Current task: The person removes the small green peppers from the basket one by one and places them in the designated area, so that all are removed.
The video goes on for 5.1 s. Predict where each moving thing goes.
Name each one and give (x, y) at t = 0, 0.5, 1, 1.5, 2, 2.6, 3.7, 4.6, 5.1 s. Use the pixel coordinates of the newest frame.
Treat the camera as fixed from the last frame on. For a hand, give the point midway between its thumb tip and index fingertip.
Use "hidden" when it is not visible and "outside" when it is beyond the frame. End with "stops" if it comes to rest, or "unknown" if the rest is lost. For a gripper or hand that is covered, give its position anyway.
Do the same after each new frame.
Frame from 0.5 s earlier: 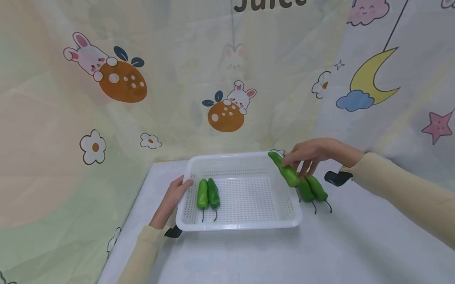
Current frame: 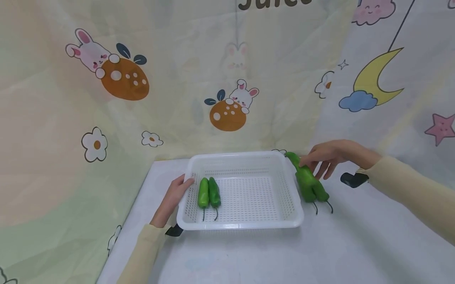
green pepper: (303, 170) (319, 177) (330, 183) (330, 187) stops
right hand: (305, 170) (322, 176) (333, 179) (333, 183) (333, 184) (334, 185) (334, 176) (314, 162) (299, 160)

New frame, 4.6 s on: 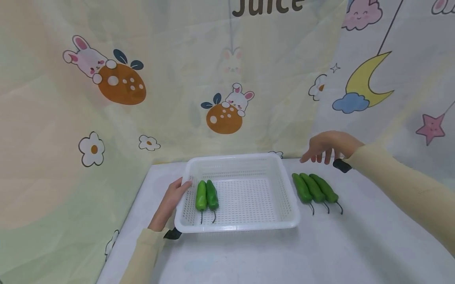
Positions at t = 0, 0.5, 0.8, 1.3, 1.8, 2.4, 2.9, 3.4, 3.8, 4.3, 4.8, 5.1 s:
right hand: (309, 163) (294, 161) (283, 162) (266, 167) (256, 179) (239, 190) (227, 194) (218, 193) (216, 193) stops

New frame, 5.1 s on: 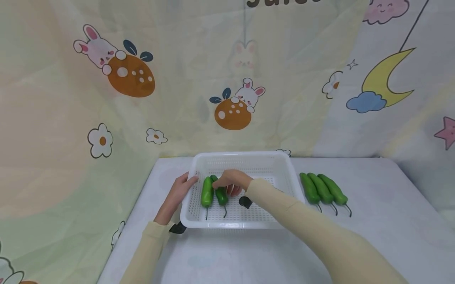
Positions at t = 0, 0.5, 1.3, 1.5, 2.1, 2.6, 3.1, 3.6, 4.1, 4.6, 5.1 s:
dark green pepper: (220, 191) (225, 192) (240, 188) (244, 186) (257, 185) (271, 178) (288, 173) (304, 172) (338, 175) (344, 183) (349, 190)
right hand: (220, 191) (227, 193) (241, 189) (245, 187) (258, 185) (271, 179) (288, 173) (310, 172) (338, 174) unknown

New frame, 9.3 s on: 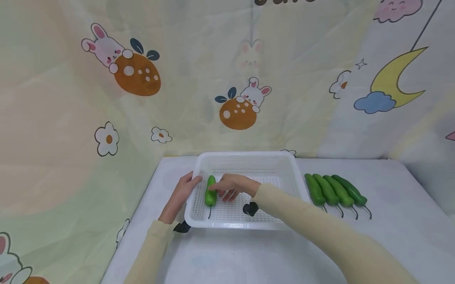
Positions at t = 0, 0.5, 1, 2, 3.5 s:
light green pepper: (211, 191) (211, 190) (211, 191) (218, 193) (275, 177)
right hand: (214, 193) (214, 191) (214, 193) (221, 196) (278, 181)

